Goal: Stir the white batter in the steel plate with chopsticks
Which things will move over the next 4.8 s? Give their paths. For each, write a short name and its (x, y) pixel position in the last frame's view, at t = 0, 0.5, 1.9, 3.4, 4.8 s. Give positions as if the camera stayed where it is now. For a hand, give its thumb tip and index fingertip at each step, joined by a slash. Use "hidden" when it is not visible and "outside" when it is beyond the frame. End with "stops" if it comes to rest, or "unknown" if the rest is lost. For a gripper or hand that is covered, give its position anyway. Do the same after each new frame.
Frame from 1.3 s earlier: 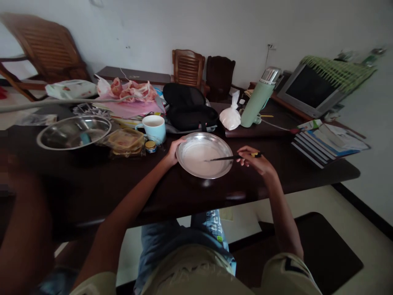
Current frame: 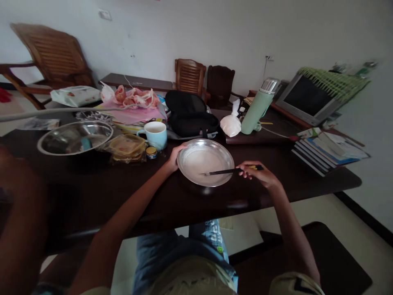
pair of black chopsticks: (235, 170) (232, 157) (227, 148) (228, 163) (235, 152)
right hand: (238, 164)/(235, 166) (239, 159)/(237, 161) (232, 145)/(232, 149) (234, 153)/(232, 158) (237, 151)/(236, 155)

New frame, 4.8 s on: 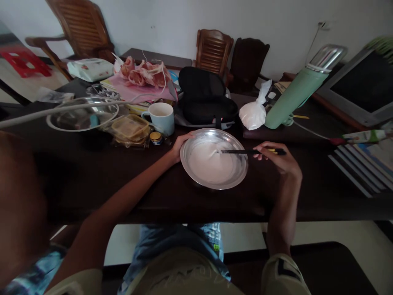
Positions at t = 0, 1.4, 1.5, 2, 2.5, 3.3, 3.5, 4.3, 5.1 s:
pair of black chopsticks: (251, 152) (248, 157) (248, 150) (234, 159) (243, 153) (244, 159) (239, 161) (243, 162) (240, 157)
right hand: (253, 151)/(251, 155) (247, 150)/(250, 154) (250, 147)/(253, 151) (242, 153)/(246, 155) (243, 152)/(242, 154) (247, 154)/(247, 157) (249, 154)/(248, 156) (252, 153)/(248, 156) (254, 154)/(249, 156)

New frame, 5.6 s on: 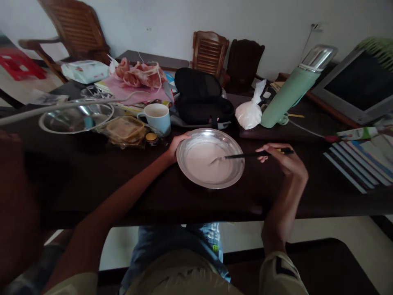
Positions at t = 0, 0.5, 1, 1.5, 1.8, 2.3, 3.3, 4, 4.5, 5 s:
pair of black chopsticks: (255, 154) (233, 162) (249, 151) (246, 162) (247, 164) (234, 160) (251, 154) (238, 162) (235, 157) (237, 153)
right hand: (252, 150)/(247, 154) (246, 156)/(240, 159) (250, 148)/(244, 153) (247, 153)/(242, 158) (248, 154)/(242, 159) (249, 152)/(242, 157) (249, 150)/(244, 154) (248, 153)/(243, 156) (248, 150)/(243, 154) (247, 149)/(241, 152)

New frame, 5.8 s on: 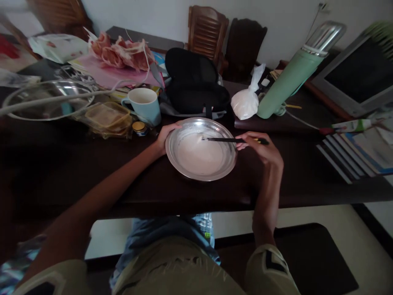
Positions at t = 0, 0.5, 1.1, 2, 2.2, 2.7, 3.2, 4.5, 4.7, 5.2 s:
pair of black chopsticks: (236, 140) (244, 143) (238, 141) (233, 146) (247, 142) (244, 148) (231, 152) (236, 144) (250, 145) (239, 152)

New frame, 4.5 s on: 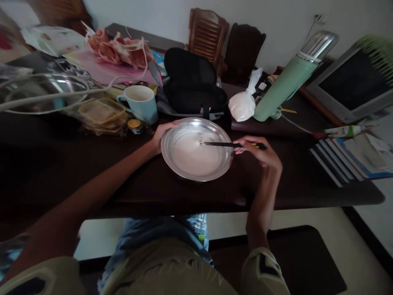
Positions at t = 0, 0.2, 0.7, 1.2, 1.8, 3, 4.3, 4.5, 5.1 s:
pair of black chopsticks: (233, 145) (247, 147) (236, 154) (225, 151) (232, 155) (244, 148) (226, 146) (244, 151) (228, 146)

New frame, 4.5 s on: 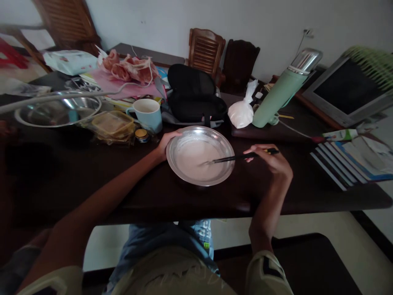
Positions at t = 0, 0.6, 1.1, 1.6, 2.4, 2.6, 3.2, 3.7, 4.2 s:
pair of black chopsticks: (244, 157) (229, 152) (238, 161) (240, 158) (228, 161) (251, 151) (228, 151) (223, 158) (233, 159)
right hand: (244, 148)/(239, 154) (240, 148)/(234, 151) (242, 152)/(237, 157) (244, 150)/(239, 155) (236, 155)/(231, 159) (252, 142)/(248, 149) (237, 147)/(235, 152) (230, 154)/(234, 156) (237, 151)/(237, 155)

